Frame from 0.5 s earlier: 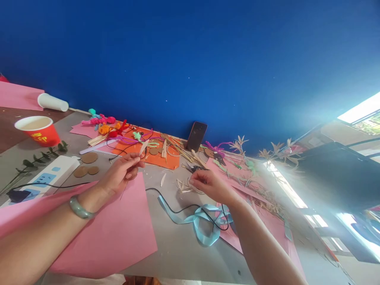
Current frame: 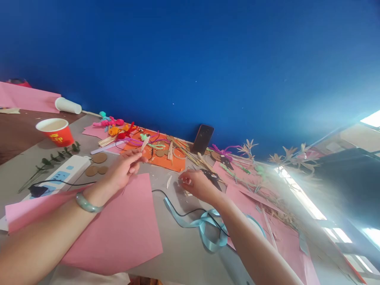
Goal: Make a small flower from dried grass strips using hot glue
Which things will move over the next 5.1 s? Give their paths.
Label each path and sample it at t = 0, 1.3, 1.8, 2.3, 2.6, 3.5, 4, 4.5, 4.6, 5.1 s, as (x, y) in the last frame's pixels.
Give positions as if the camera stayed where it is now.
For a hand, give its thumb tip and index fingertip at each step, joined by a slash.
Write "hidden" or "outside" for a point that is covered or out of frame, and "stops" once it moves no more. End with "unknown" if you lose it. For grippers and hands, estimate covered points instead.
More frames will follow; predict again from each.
dried grass petal on a thin stem: (144, 144) (113, 127) (114, 126) (112, 126) (117, 128) (133, 139) (145, 147) (158, 159) (162, 163) (167, 169)
thin dried grass strip: hidden hidden hidden hidden hidden hidden hidden (176, 170) (177, 172) (173, 184)
left hand: (142, 154)/(141, 154) (117, 138)/(117, 135) (117, 138)/(117, 135) (115, 137)/(115, 134) (119, 139)/(119, 137) (133, 149)/(132, 148) (143, 157)/(142, 156) (153, 169)/(155, 167) (156, 173)/(159, 170) (162, 179)/(165, 176)
right hand: (183, 183)/(180, 182) (154, 153)/(152, 154) (140, 160)/(141, 162) (154, 155)/(153, 157) (167, 163)/(166, 170) (177, 170)/(171, 165) (179, 169)/(176, 171) (180, 170)/(184, 177) (181, 172)/(184, 179) (177, 183)/(177, 182)

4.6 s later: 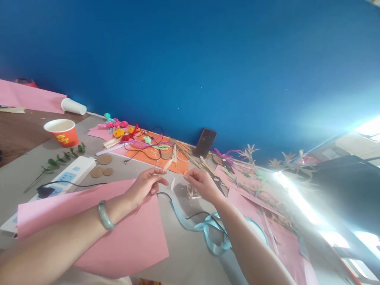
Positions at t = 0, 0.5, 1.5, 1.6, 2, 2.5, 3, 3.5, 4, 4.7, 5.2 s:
dried grass petal on a thin stem: (167, 165) (173, 172) (175, 174) (175, 174) (169, 169) (169, 168) (172, 170) (170, 168) (168, 165) (172, 168) (175, 172)
thin dried grass strip: (182, 175) (178, 187) (175, 190) (175, 190) (180, 188) (179, 187) (175, 191) stops
left hand: (163, 175)/(164, 173) (168, 182)/(171, 179) (174, 190)/(171, 193) (174, 191)/(172, 193) (171, 186)/(167, 188) (170, 184)/(170, 183) (175, 189)/(173, 186) (174, 186)/(169, 191) (171, 183)/(166, 188) (174, 187)/(169, 191) (176, 192)/(173, 194)
right hand: (186, 175)/(189, 182) (183, 186)/(182, 185) (180, 189)/(178, 191) (181, 188)/(179, 191) (190, 187)/(188, 189) (186, 185)/(187, 191) (178, 191)/(179, 194) (187, 188)/(187, 190) (200, 180)/(198, 173) (175, 197)/(176, 190) (182, 189)/(184, 194)

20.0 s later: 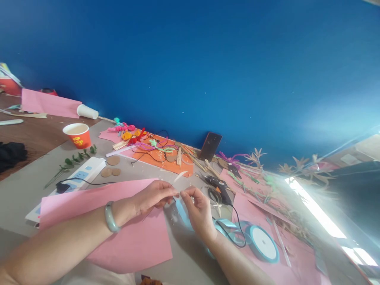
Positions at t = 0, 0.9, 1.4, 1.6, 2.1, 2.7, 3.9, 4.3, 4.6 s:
left hand: (178, 191)/(174, 199) (178, 189)/(173, 193) (178, 190)/(171, 196) (180, 192)/(170, 199) (179, 191)/(171, 201) (178, 190)/(171, 202) (180, 194)/(174, 201) (181, 194)/(176, 201) (178, 187)/(182, 194)
right hand: (184, 191)/(184, 199) (181, 192)/(180, 198) (178, 196)/(179, 200) (180, 197)/(178, 194) (181, 195)/(181, 200) (180, 195)/(181, 199) (180, 196)/(180, 196) (181, 194)/(182, 198) (187, 190)/(187, 196)

